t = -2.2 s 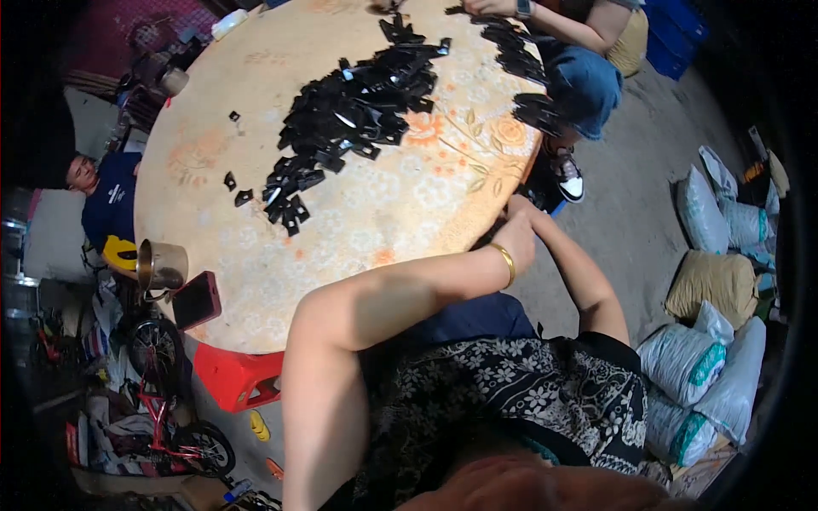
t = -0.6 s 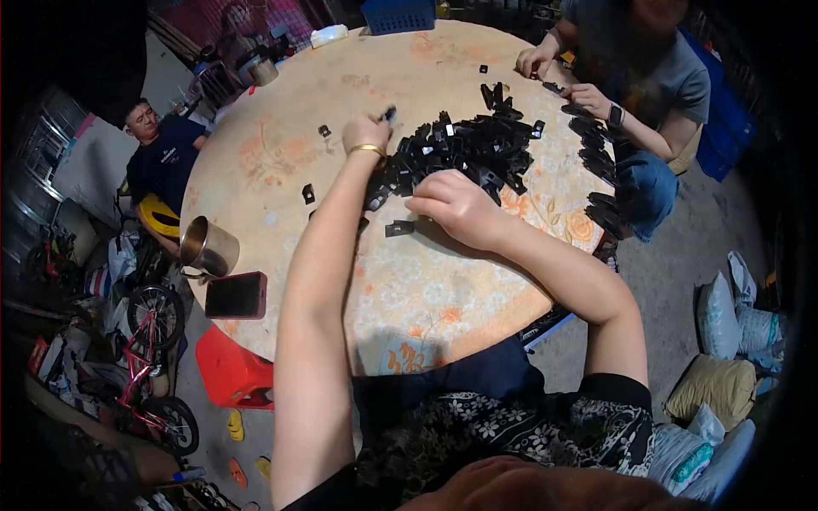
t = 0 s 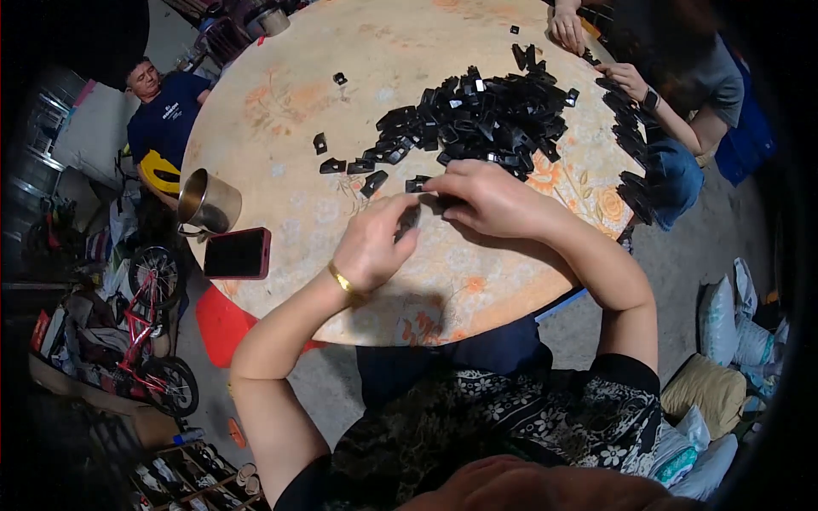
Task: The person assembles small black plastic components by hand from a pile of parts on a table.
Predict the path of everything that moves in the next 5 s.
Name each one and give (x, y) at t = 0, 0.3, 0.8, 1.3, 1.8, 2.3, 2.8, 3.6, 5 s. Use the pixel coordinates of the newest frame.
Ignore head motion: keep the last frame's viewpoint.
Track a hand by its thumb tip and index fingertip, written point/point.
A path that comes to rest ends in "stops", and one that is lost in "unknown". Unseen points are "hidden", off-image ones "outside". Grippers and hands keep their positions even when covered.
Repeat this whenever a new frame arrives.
long black plastic part: (408, 221) (423, 232) (427, 229) (442, 244) stops
small black plastic clip: (444, 202) (456, 214) (452, 220) hidden hidden hidden hidden hidden hidden
small black plastic clip: hidden hidden hidden (472, 180) (446, 160) (451, 166) (448, 193) hidden hidden
left hand: (416, 231)/(414, 204) (417, 234)/(429, 213) (416, 242)/(408, 228) (429, 168)/(414, 167) (439, 88)/(428, 80) (413, 207)/(412, 198) (413, 220)/(409, 206) (429, 232)/(422, 218) (417, 198)/(413, 186)
right hand: (450, 217)/(433, 195) (466, 223)/(454, 208) (461, 233)/(454, 214) (462, 204)/(472, 180) (469, 174)/(455, 163) (461, 156)/(444, 157) (457, 202)/(450, 181) (454, 218)/(462, 203) (465, 188)/(456, 169)

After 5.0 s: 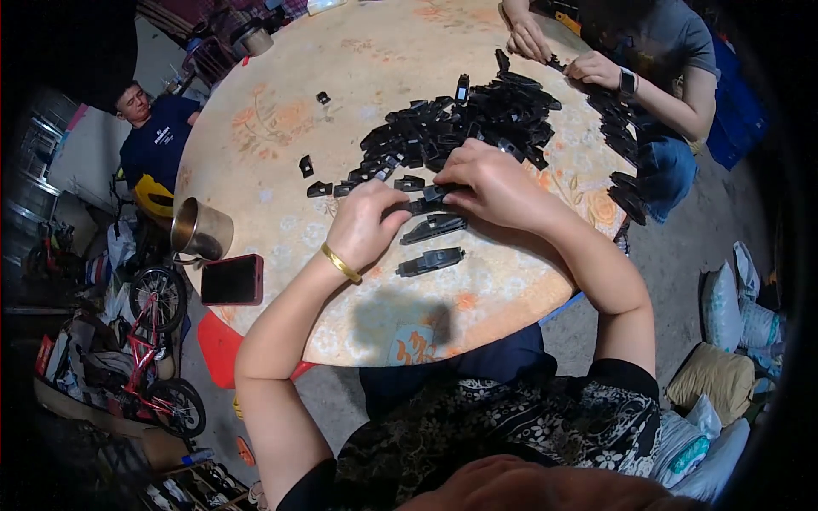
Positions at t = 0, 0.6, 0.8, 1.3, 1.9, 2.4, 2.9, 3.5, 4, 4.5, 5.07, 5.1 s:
long black plastic part: (431, 262) (431, 262) (423, 269) (556, 262) hidden hidden hidden hidden hidden hidden hidden hidden
long black plastic part: (435, 227) (435, 227) (427, 246) hidden hidden hidden hidden hidden hidden hidden hidden hidden
long black plastic part: hidden hidden hidden hidden hidden hidden (480, 233) (477, 240) (484, 274) hidden hidden hidden
small black plastic clip: hidden hidden hidden hidden (496, 180) (494, 175) (510, 193) (502, 235) hidden hidden hidden hidden
left hand: (404, 215)/(400, 203) (417, 223)/(409, 209) (407, 231)/(405, 225) (474, 218)/(480, 181) (420, 171)/(433, 139) (496, 133)/(501, 120) (477, 252)/(472, 228) (466, 249)/(459, 234) (481, 254)/(472, 240) (479, 113)/(483, 109) (465, 224)/(468, 204) (464, 230)/(466, 210)
right hand: (452, 202)/(442, 183) (443, 215)/(435, 199) (426, 278)/(411, 217) (551, 276)/(568, 241) (565, 283)/(569, 271) (506, 188)/(511, 167) (514, 209)/(511, 182) (515, 251)/(510, 230) (515, 284)/(512, 263) (584, 288)/(589, 270) (534, 161)/(537, 153) (538, 163)/(539, 151)

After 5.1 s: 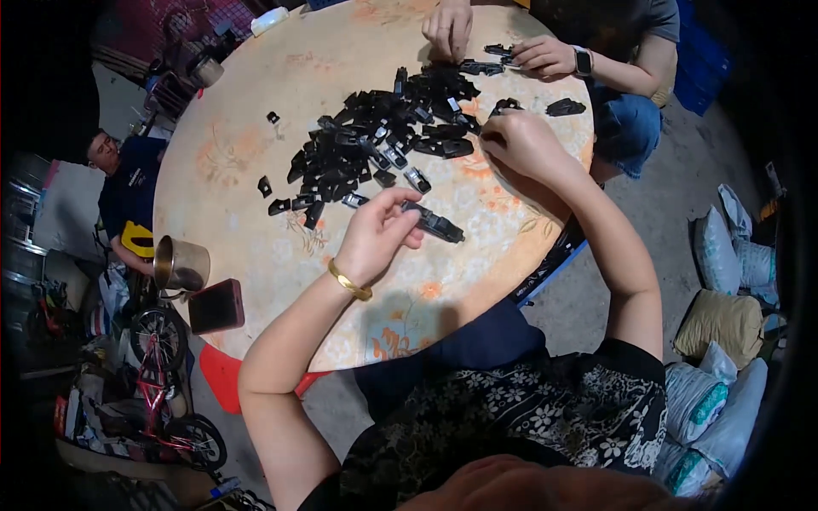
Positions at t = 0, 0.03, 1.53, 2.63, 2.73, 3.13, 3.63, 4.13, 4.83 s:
long black plastic part: (435, 224) (433, 225) (456, 235) (459, 251) stops
long black plastic part: hidden hidden hidden (427, 186) (439, 202) (446, 216) (445, 218) (468, 232) (468, 232)
small black plastic clip: (476, 128) (475, 129) (474, 230) hidden hidden hidden hidden hidden hidden
small black plastic clip: hidden hidden hidden (466, 156) (461, 183) (473, 207) (461, 217) hidden hidden
left hand: (419, 216)/(420, 197) (421, 223)/(420, 203) (448, 245)/(440, 235) (428, 189)/(407, 151) (436, 215)/(427, 180) (437, 227)/(433, 209) (448, 233)/(442, 215) (448, 215)/(444, 200) (443, 207)/(443, 193)
right hand: (482, 142)/(485, 133) (486, 142)/(486, 131) (476, 249)/(474, 225) (467, 173)/(463, 150) (467, 196)/(460, 172) (486, 217)/(479, 196) (472, 228)/(465, 212) (450, 101)/(453, 90) (492, 184)/(481, 152)

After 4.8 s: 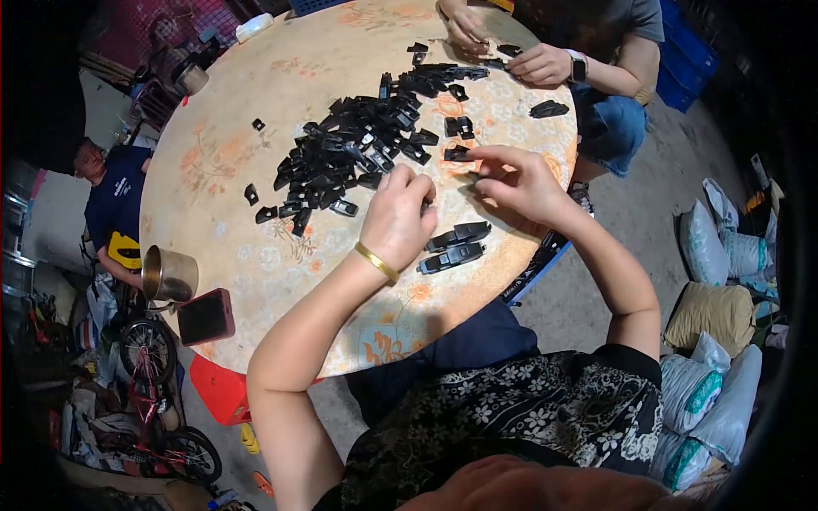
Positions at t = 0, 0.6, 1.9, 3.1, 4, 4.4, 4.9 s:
long black plastic part: (424, 204) (455, 206) (467, 218) stops
long black plastic part: hidden hidden (434, 166) (464, 190) (470, 201) stops
long black plastic part: hidden (385, 85) (385, 85) (385, 85) (384, 67) (468, 186) (468, 181)
small black plastic clip: (458, 155) (458, 155) (451, 157) (481, 186) hidden hidden hidden
small black plastic clip: hidden hidden hidden hidden (481, 142) (491, 176) (484, 174)
left hand: (432, 209)/(432, 195) (443, 219)/(436, 206) (427, 157)/(435, 133) (446, 206)/(438, 195) (379, 85)/(370, 80) (444, 197)/(444, 183) (451, 193)/(447, 180)
right hand: (481, 185)/(469, 153) (500, 201)/(494, 178) (448, 173)/(439, 148) (491, 197)/(483, 177) (484, 151)/(478, 127) (493, 173)/(487, 162) (501, 185)/(486, 163)

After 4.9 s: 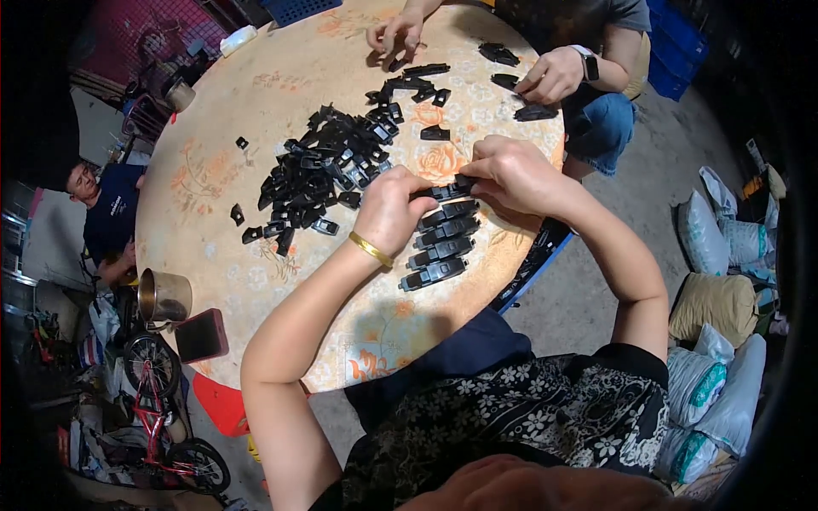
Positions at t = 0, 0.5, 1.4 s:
left hand: (432, 203)/(428, 191) (441, 212)/(436, 201) (421, 195)/(416, 169)
right hand: (483, 193)/(467, 171) (427, 129)/(427, 126) (443, 143)/(427, 126)

